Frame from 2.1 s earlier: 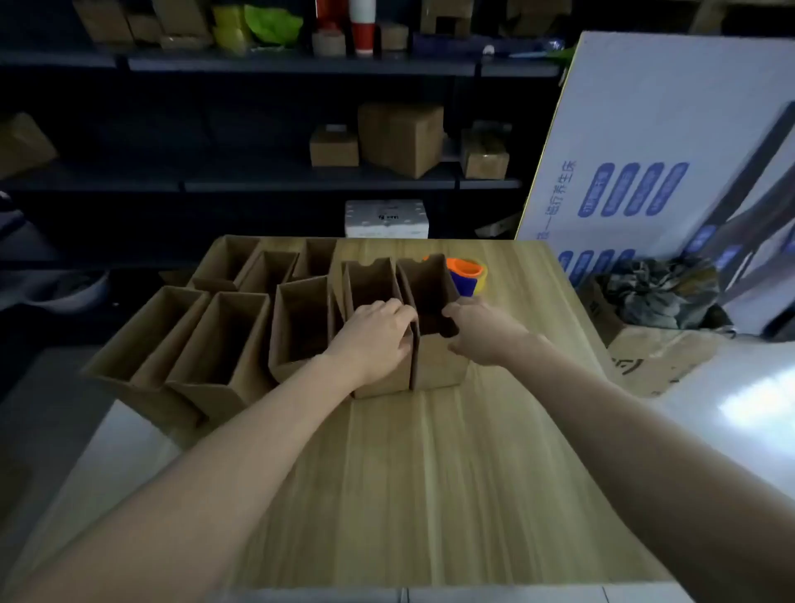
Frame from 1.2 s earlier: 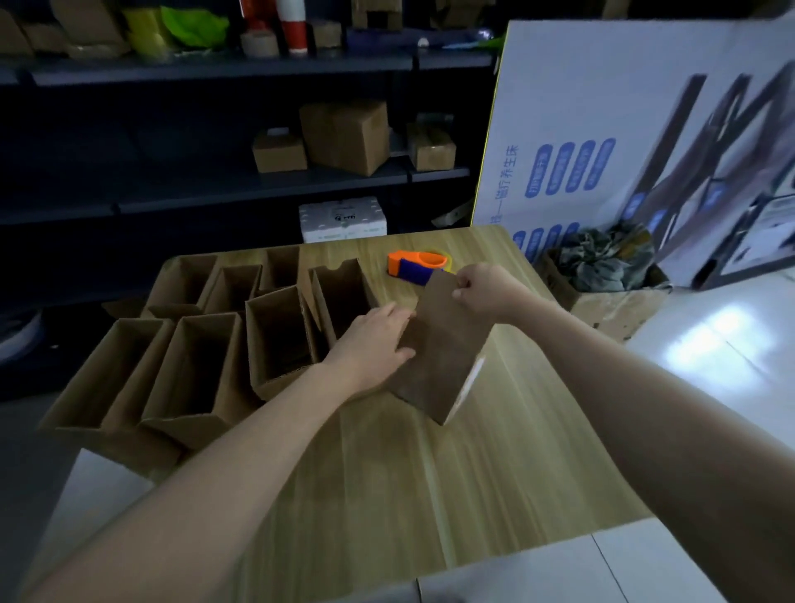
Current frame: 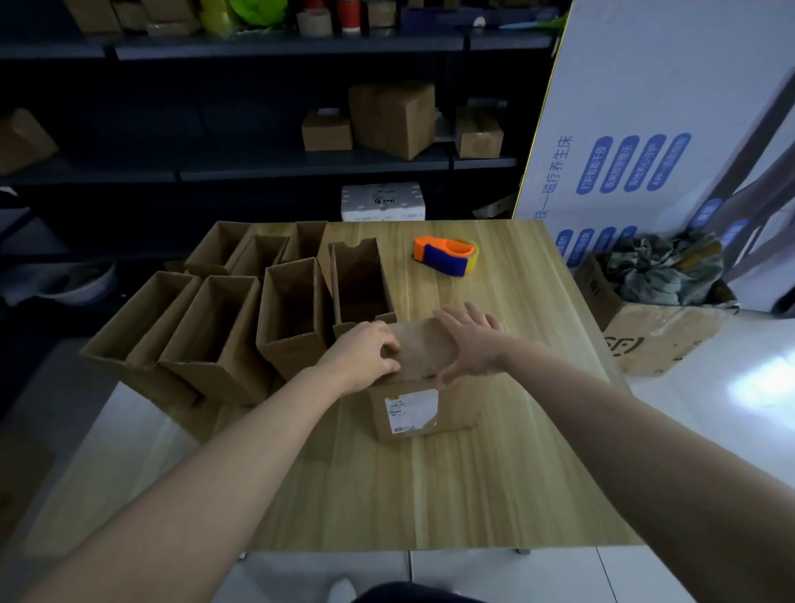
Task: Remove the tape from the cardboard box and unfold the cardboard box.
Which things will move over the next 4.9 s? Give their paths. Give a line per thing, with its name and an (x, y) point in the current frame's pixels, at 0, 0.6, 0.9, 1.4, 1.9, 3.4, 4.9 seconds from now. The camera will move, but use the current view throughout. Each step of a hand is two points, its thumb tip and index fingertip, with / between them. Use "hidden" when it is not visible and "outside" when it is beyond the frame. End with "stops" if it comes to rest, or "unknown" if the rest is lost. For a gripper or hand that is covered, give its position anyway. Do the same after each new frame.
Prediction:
left hand: (402, 361)/(402, 342) (418, 341)/(414, 338) (423, 352)/(413, 345) (417, 341)/(413, 339) (393, 350)/(390, 312) (384, 343)/(385, 328) (421, 346)/(412, 347)

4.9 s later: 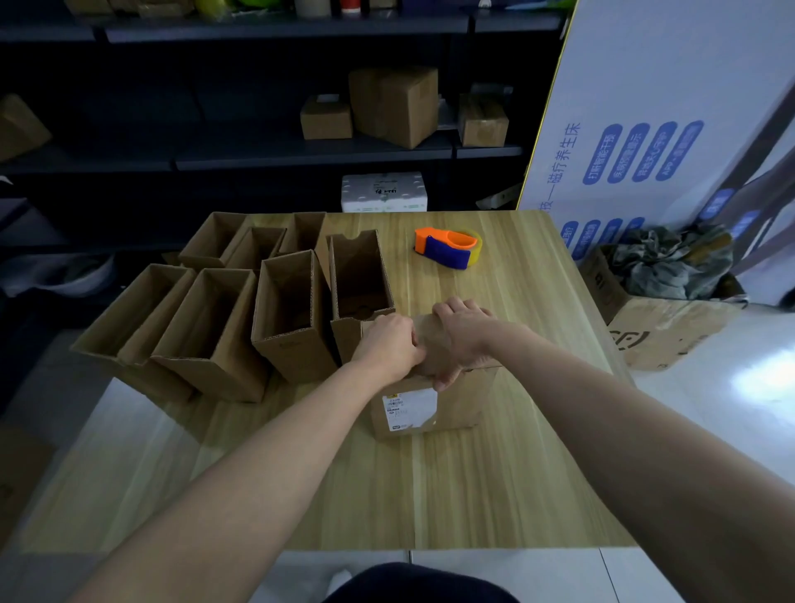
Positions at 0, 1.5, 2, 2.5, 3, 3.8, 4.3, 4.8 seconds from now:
left hand: (421, 343)/(412, 344) (422, 343)/(421, 344) (380, 361)/(382, 338) (366, 352)/(372, 331) (368, 340)/(370, 338) (427, 336)/(424, 336) (425, 336)/(424, 321) (424, 340)/(425, 338)
right hand: (432, 390)/(433, 306) (434, 394)/(437, 311) (416, 388)/(414, 306) (416, 387)/(411, 308) (414, 387)/(409, 307) (444, 382)/(437, 305) stops

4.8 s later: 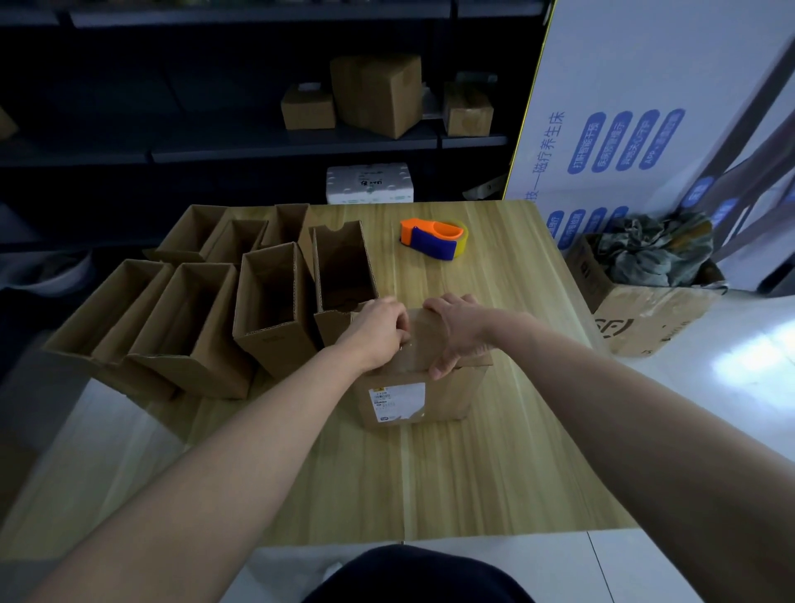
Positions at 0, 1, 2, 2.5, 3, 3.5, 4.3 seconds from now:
cardboard box with white label: (417, 367) (419, 364) (419, 363) (418, 365) (419, 365) (419, 366) (445, 390)
left hand: (409, 331)/(410, 330) (410, 316)/(409, 322) (412, 318)/(410, 323) (416, 323)/(413, 325) (410, 323)/(411, 328) (418, 321)/(416, 328) (426, 330)/(413, 274)
right hand: (429, 379)/(423, 301) (428, 376)/(421, 300) (428, 374)/(422, 297) (428, 377)/(423, 299) (427, 377)/(422, 301) (428, 378)/(423, 299) (467, 335)/(480, 325)

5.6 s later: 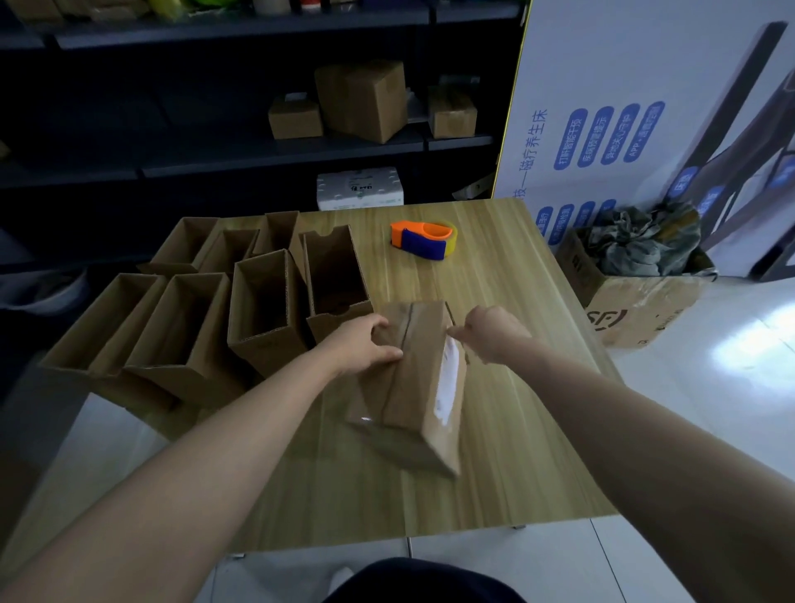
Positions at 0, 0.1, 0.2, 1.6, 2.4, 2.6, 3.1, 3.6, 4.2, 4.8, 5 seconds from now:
cardboard box with white label: (412, 383) (425, 379) (430, 370) (479, 338) (466, 364) (469, 354) (451, 338) (461, 347) (457, 353) (474, 354) (469, 357)
strip of clear tape: (399, 361) (410, 364) (412, 356) (445, 282) (435, 314) (416, 309) (433, 285) (422, 303) (428, 312) (392, 341) (370, 374)
left hand: (405, 352)/(389, 316) (402, 349)/(387, 318) (398, 342)/(384, 317) (458, 361)/(433, 287) (437, 315)/(435, 318) (397, 298)/(402, 301) (404, 281)/(418, 276) (393, 277)/(403, 277) (434, 291)/(418, 295) (389, 341)/(387, 343) (368, 363)/(371, 368)
right hand: (449, 328)/(471, 341) (449, 325)/(458, 346) (449, 322)/(450, 332) (506, 348)/(509, 257) (465, 369)/(454, 285) (485, 372)/(482, 287) (441, 345)/(442, 248) (503, 365)/(517, 309) (452, 360)/(462, 283) (479, 364)/(464, 293) (476, 369)/(455, 295)

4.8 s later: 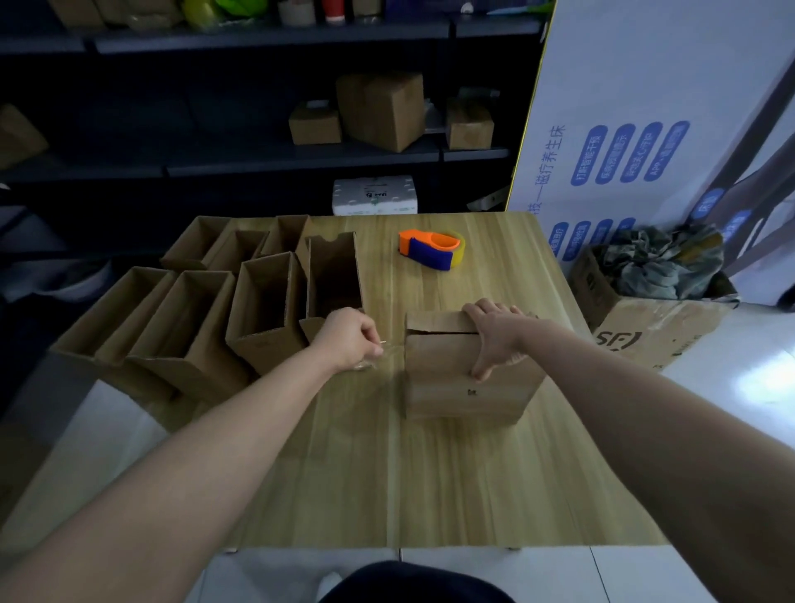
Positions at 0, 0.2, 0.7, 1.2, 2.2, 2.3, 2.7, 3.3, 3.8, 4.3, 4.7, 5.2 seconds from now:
cardboard box with white label: (466, 368) (460, 372) (445, 378) (433, 379) (442, 391) (446, 390) (464, 351) (471, 354) (456, 299) (445, 297) (442, 287) (479, 271)
strip of clear tape: (383, 349) (361, 378) (336, 400) (340, 412) (350, 426) stops
left hand: (381, 349)/(378, 351) (359, 370)/(361, 374) (286, 403)/(294, 408) (327, 408)/(329, 410) (399, 346)/(387, 338) (404, 345)/(394, 334) (418, 318)/(418, 315) (434, 330)/(415, 332) (409, 295)/(406, 301) (399, 261)/(398, 284) (409, 269)/(396, 264) (442, 262)/(431, 247)
right hand: (470, 378)/(461, 305) (466, 383)/(452, 307) (464, 388)/(447, 313) (445, 392)/(435, 316) (444, 337)/(448, 323) (453, 319)/(456, 323) (475, 288)/(481, 295) (467, 305)/(469, 310) (482, 302)/(532, 276) (510, 321)/(515, 286) (509, 332)/(511, 305) (524, 261)/(531, 301)

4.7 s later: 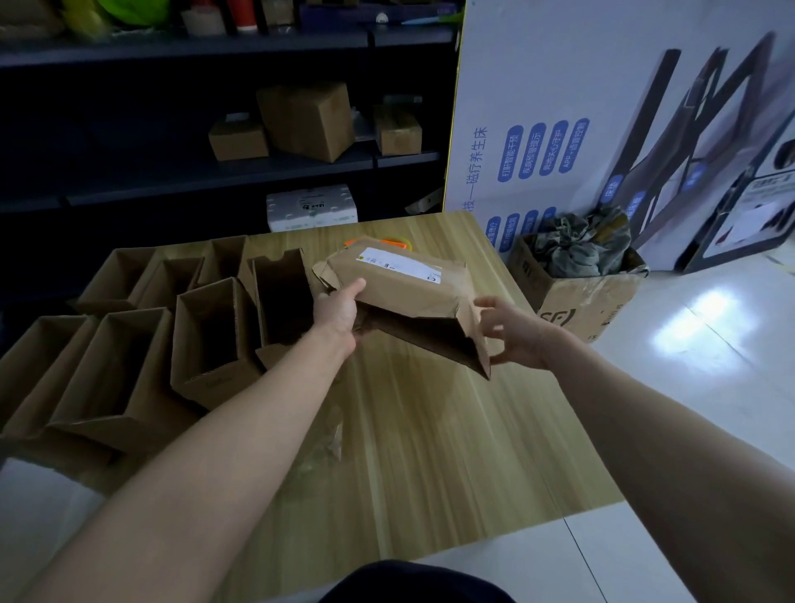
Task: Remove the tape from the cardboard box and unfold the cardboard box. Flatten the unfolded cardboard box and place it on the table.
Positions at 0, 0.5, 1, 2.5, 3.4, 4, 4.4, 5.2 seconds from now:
cardboard box with white label: (404, 296) (442, 277) (458, 301) (415, 370) stops
plain notched cardboard box: (284, 311) (284, 311) (284, 311) (289, 323) (335, 296) (351, 330) (362, 329) (346, 364)
strip of clear tape: hidden hidden hidden hidden (291, 309) (305, 326) (276, 299) (320, 304)
left hand: (365, 281)/(351, 278) (400, 271)/(385, 257) (373, 311)/(326, 297) (238, 325)/(250, 316) (277, 298)/(275, 284) (275, 321)/(289, 315) (272, 280)/(270, 284) (322, 292)/(301, 290)
right hand: (471, 330)/(468, 304) (476, 261)/(485, 297) (504, 311)/(500, 306) (300, 348)/(292, 326) (347, 246)/(353, 249) (387, 289)/(383, 262) (398, 281)/(413, 271) (338, 361)/(324, 269)

